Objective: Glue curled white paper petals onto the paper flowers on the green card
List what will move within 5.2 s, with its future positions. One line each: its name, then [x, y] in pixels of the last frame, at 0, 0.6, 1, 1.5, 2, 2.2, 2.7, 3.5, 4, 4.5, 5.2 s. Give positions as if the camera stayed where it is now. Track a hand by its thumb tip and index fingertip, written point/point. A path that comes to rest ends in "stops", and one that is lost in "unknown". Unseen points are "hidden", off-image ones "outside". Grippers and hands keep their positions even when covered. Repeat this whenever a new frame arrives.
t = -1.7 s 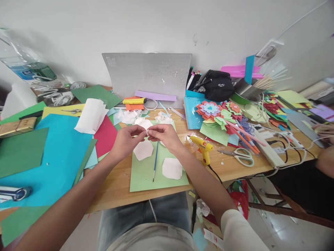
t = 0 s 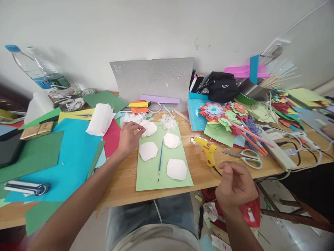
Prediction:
yellow hot glue gun: [208, 148] [208, 148] [198, 138] [162, 124] [162, 123] [161, 123] [158, 122] [160, 122] [159, 123] [209, 139] [206, 144]
right hand: [223, 167]/[222, 166] [203, 155]/[207, 154] [193, 144]/[193, 144] [162, 130]/[163, 132] [162, 129]/[163, 131] [161, 129]/[161, 130] [159, 128]/[159, 128] [159, 128]/[160, 127] [161, 128]/[161, 127] [204, 143]/[205, 142] [219, 149]/[220, 149]

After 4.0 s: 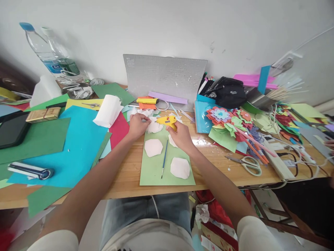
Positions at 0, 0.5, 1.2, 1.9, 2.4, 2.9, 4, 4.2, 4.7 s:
yellow hot glue gun: [168, 121] [215, 142] [212, 146] stops
thin blue paintbrush: [164, 158] [164, 158] [164, 158] [164, 158] [165, 157] [172, 123] [165, 122] stops
right hand: [169, 126]/[169, 125] [211, 146]/[210, 145] [226, 153]/[226, 152] [184, 164]/[179, 161] [166, 165]/[168, 167] [176, 123]/[174, 124] [169, 124]/[166, 124] stops

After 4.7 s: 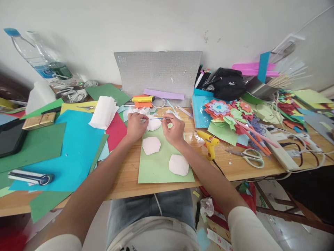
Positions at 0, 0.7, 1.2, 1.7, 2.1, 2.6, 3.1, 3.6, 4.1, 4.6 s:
thin blue paintbrush: [160, 119] [161, 119] [162, 119] [168, 120] [169, 148] [164, 152] stops
curled white paper petal: hidden hidden hidden hidden hidden hidden [168, 113] [166, 124] [163, 127] [143, 122]
left hand: [147, 121]/[148, 120] [145, 119]/[148, 119] [142, 119]/[146, 116] [139, 118]/[143, 115] [138, 115]/[143, 113] [165, 119]/[166, 119] [166, 114]/[167, 115] [169, 126]/[165, 126] [165, 129]/[162, 126] [144, 122]/[141, 125]
right hand: [165, 119]/[162, 119] [164, 120]/[161, 120] [165, 120]/[162, 120] [172, 121]/[169, 122] [172, 156]/[166, 153] [171, 162]/[166, 158] [188, 159]/[182, 155] [167, 127]/[166, 124] [165, 127]/[165, 126] [222, 158]/[224, 156]

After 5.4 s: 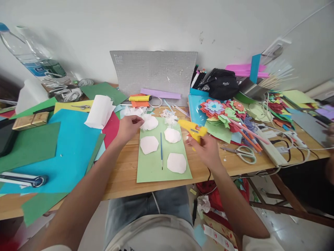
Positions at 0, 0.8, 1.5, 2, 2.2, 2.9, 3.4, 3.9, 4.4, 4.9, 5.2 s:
yellow hot glue gun: [194, 130] [161, 119] [159, 119] [158, 119] [159, 119] [160, 120] [209, 127] [209, 140] stops
thin blue paintbrush: [161, 151] [161, 151] [161, 151] [161, 151] [161, 151] [161, 151] [161, 151] [161, 151] [161, 151] [161, 151] [165, 141]
right hand: [189, 138]/[188, 137] [159, 125]/[161, 130] [157, 124]/[160, 130] [156, 125]/[161, 131] [157, 125]/[162, 131] [158, 125]/[161, 131] [203, 133]/[203, 137] [204, 145]/[206, 144] [220, 147]/[218, 144] [164, 154]/[164, 155] [167, 145]/[164, 147]

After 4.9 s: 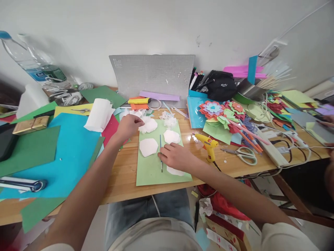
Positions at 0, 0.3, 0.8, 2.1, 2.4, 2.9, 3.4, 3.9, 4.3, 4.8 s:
thin blue paintbrush: [161, 153] [164, 143] [156, 123] [155, 123] [155, 124] [154, 124] [154, 124] [154, 124] [165, 123] [159, 153]
left hand: [143, 123]/[142, 125] [142, 122]/[142, 125] [141, 123]/[141, 125] [137, 118]/[138, 120] [140, 121]/[141, 122] [143, 122]/[144, 124] [142, 122]/[144, 124] [139, 120]/[142, 122] [130, 109]/[131, 113] [124, 107]/[126, 113]
right hand: [163, 156]/[163, 157] [166, 147]/[164, 149] [158, 124]/[156, 125] [156, 126]/[153, 125] [156, 126]/[153, 125] [155, 126]/[152, 125] [154, 126]/[152, 125] [155, 126]/[152, 126] [164, 125]/[161, 125] [164, 158]/[158, 155]

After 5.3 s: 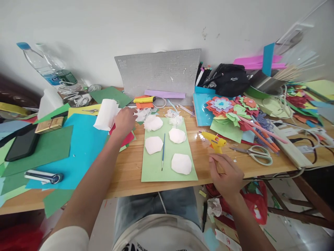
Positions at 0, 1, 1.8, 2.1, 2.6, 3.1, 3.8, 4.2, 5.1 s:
curled white paper petal: hidden [176, 114] [155, 129] [154, 130] [156, 130] [157, 133] [158, 136] [156, 134] [145, 128]
left hand: [136, 116]/[137, 114] [172, 117]/[174, 119] [155, 129]/[154, 124] [155, 132]/[155, 127] [158, 133]/[155, 133] [159, 136]/[159, 135] [160, 139]/[159, 139] [156, 133]/[155, 136] [147, 128]/[145, 130]
right hand: [211, 160]/[206, 157] [208, 166]/[205, 164] [157, 132]/[157, 123] [156, 132]/[154, 131] [157, 131]/[156, 129] [158, 131]/[158, 133] [158, 134]/[159, 136] [157, 131]/[157, 134] [243, 142]/[233, 141]

